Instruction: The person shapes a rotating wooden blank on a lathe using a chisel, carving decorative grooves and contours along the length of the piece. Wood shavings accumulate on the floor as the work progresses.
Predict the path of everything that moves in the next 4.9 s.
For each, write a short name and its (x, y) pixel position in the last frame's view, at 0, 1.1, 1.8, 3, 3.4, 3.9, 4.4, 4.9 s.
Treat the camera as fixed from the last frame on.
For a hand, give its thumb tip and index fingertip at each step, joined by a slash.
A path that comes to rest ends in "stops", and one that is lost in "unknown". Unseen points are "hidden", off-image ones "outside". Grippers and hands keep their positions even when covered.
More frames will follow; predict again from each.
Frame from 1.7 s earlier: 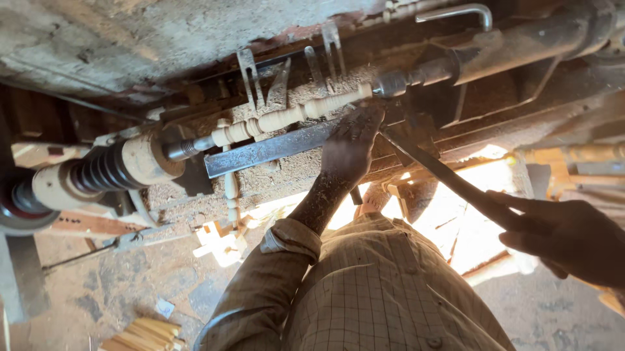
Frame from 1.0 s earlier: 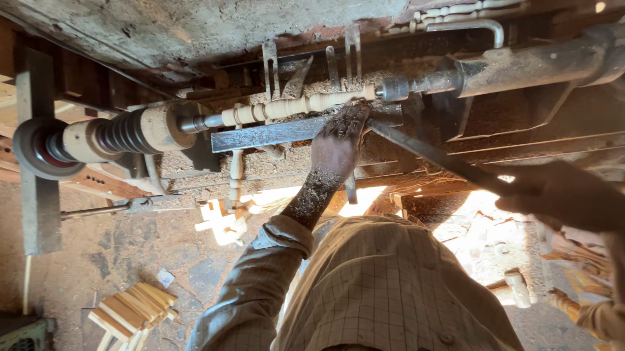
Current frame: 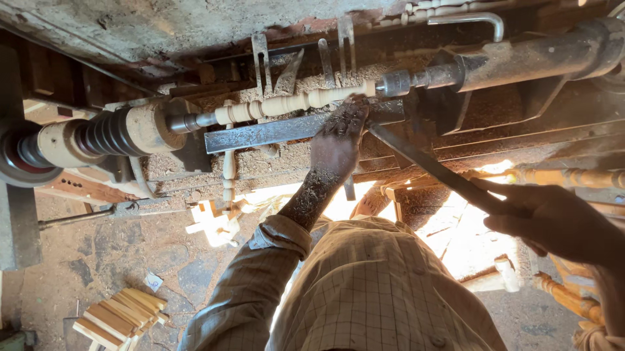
long narrow metal chisel: (439, 172) (379, 209) (382, 211) (394, 200) (371, 210) (421, 202) (426, 198) (384, 207)
left hand: (363, 126)/(365, 107) (359, 142)/(367, 129) (369, 141)/(378, 132) (358, 137)/(371, 125) (381, 144)/(391, 130) (365, 139)/(377, 126) (374, 134)/(389, 119) (381, 136)/(396, 121)
right hand: (485, 223)/(481, 190) (397, 292)/(417, 254) (384, 294)/(410, 261) (421, 291)/(431, 250) (363, 294)/(396, 266) (471, 283)/(488, 252) (473, 285)/(492, 248) (385, 295)/(421, 268)

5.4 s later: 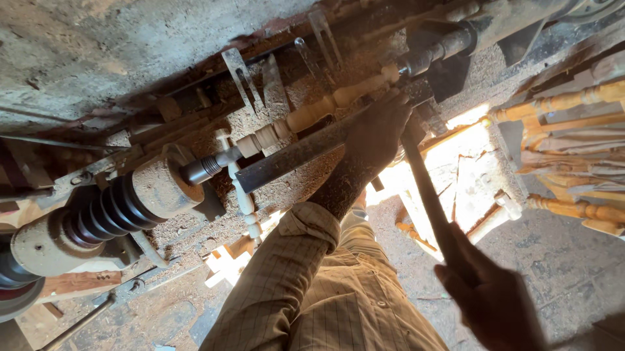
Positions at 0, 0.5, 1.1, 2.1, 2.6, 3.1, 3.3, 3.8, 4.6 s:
long narrow metal chisel: (426, 190) (473, 167) (473, 122) (336, 114) (326, 114) stops
wide flat-bladed chisel: (438, 114) (438, 114) (438, 114) (438, 114) (438, 114) (430, 109) (438, 128) (389, 198) (307, 221)
left hand: (401, 117)/(408, 104) (393, 118)/(404, 101) (376, 113)/(370, 96) (314, 277)/(298, 273) (309, 320)/(306, 319) (261, 318)/(271, 307) (283, 310)/(278, 316) (270, 245)/(253, 229) (288, 193)/(300, 171)
right hand: (438, 272)/(457, 233) (528, 244)/(524, 201) (510, 152)/(495, 136) (343, 156)/(342, 134) (381, 133)/(381, 114) (407, 129)/(405, 104) (432, 149)/(430, 143) (410, 236)/(407, 209) (326, 270)/(327, 209)

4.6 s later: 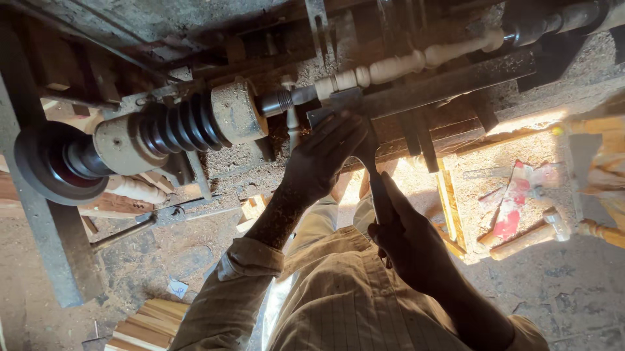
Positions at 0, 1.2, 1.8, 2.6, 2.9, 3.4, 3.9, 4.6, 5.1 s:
wide flat-bladed chisel: (373, 171) (422, 147) (399, 158) (377, 167) (400, 161) (424, 136) (374, 168) (373, 170) (405, 164)
left hand: (346, 150)/(365, 128) (368, 144)/(377, 115) (365, 147)/(369, 122) (355, 152)/(361, 126) (357, 145)/(369, 123) (382, 136)/(379, 112) (351, 148)/(361, 121) (344, 140)/(358, 119) (358, 141)/(370, 120)
right hand: (372, 229)/(383, 171) (449, 197)/(430, 148) (419, 216)/(406, 162) (388, 229)/(386, 168) (424, 218)/(409, 168) (470, 181)/(437, 135) (376, 221)/(374, 164) (373, 224)/(371, 164) (408, 220)/(400, 162)

